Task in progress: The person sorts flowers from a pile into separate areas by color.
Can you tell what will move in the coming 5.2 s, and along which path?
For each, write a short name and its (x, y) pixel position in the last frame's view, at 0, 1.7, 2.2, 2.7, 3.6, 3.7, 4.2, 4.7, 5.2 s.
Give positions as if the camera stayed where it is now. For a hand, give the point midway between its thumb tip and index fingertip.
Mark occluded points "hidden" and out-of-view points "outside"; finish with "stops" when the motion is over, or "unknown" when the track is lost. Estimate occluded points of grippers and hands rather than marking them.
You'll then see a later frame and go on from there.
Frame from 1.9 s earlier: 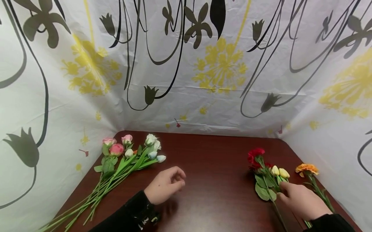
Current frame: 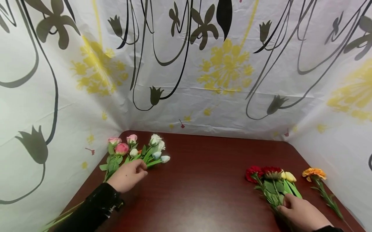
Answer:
light pink rose: (111, 149) (113, 148) (113, 135) (146, 133) (209, 151) (213, 154) (221, 160) (226, 163) (242, 178)
left hand: (147, 172) (104, 174) (106, 163) (139, 161) (204, 183) (208, 186) (216, 194) (216, 196) (196, 192)
right hand: (283, 210) (284, 208) (281, 205) (271, 202) (221, 189) (219, 189) (218, 190) (226, 193) (249, 206)

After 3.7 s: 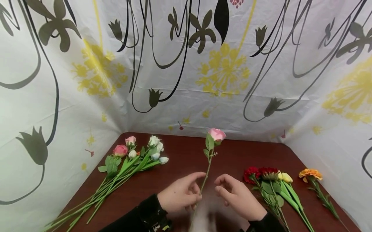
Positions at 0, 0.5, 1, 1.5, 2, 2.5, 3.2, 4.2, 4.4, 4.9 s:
light pink rose: (211, 155) (219, 160) (223, 163) (240, 178) (242, 183) stops
large deep pink rose: (113, 165) (113, 165) (113, 165) (113, 165) (113, 165) (113, 165) (113, 165) (108, 166) (107, 160) (102, 148)
left hand: (206, 186) (214, 193) (214, 195) (195, 192) (179, 185) (167, 181) (111, 170) (101, 182) (100, 179) (98, 165)
right hand: (217, 188) (216, 190) (224, 193) (247, 206) (254, 211) (256, 210) (266, 208) (264, 209) stops

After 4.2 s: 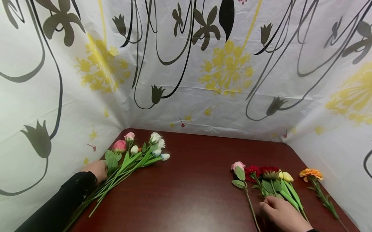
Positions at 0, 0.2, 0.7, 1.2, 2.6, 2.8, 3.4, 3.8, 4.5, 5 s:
large deep pink rose: (112, 160) (110, 155) (106, 143) (119, 123) (185, 135) (187, 146) (217, 161) (237, 171) (235, 182) (235, 182)
left hand: (103, 177) (102, 174) (100, 161) (112, 141) (193, 164) (201, 174) (197, 180) (183, 182) (176, 181) (167, 180)
right hand: (265, 208) (264, 208) (263, 208) (262, 206) (211, 195) (208, 204) (235, 210) (257, 215) (257, 224) (259, 221)

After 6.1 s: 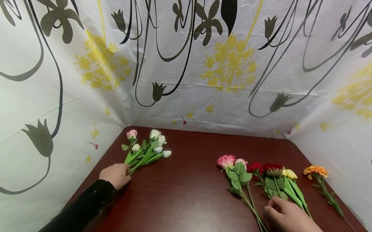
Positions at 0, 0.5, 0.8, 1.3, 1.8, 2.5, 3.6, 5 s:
pale blue tulip: (148, 156) (148, 156) (149, 157) (151, 145) (172, 149) (195, 160) (212, 184) (213, 181)
left hand: (128, 179) (130, 174) (128, 171) (136, 163) (167, 172) (199, 184) (185, 187) (134, 173)
right hand: (268, 211) (267, 212) (268, 212) (265, 210) (238, 201) (198, 196) (222, 210) (246, 202)

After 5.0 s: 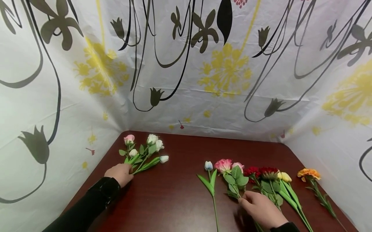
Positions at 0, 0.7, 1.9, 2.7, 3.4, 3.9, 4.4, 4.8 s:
pale blue tulip: (150, 164) (151, 157) (189, 162) (208, 180) (207, 185) stops
left hand: (132, 178) (134, 170) (192, 186) (200, 192) (185, 190) (173, 185) (145, 177) (131, 180)
right hand: (243, 205) (240, 204) (201, 208) (221, 211) (224, 219) (223, 213) (239, 207) (244, 206)

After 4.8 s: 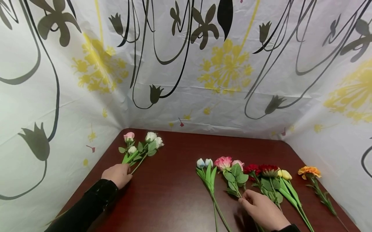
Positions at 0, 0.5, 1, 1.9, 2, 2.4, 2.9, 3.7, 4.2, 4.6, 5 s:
large white rose: (152, 149) (152, 150) (156, 151) (169, 136) (172, 135) (180, 122) (191, 141) (187, 167) (187, 168) stops
left hand: (130, 178) (127, 180) (132, 178) (146, 163) (149, 162) (170, 162) (189, 176) (178, 185) (176, 190) (169, 190) (153, 187)
right hand: (243, 204) (241, 204) (240, 204) (231, 202) (227, 202) (196, 195) (187, 192) (197, 208) (194, 214) (205, 201) (230, 198)

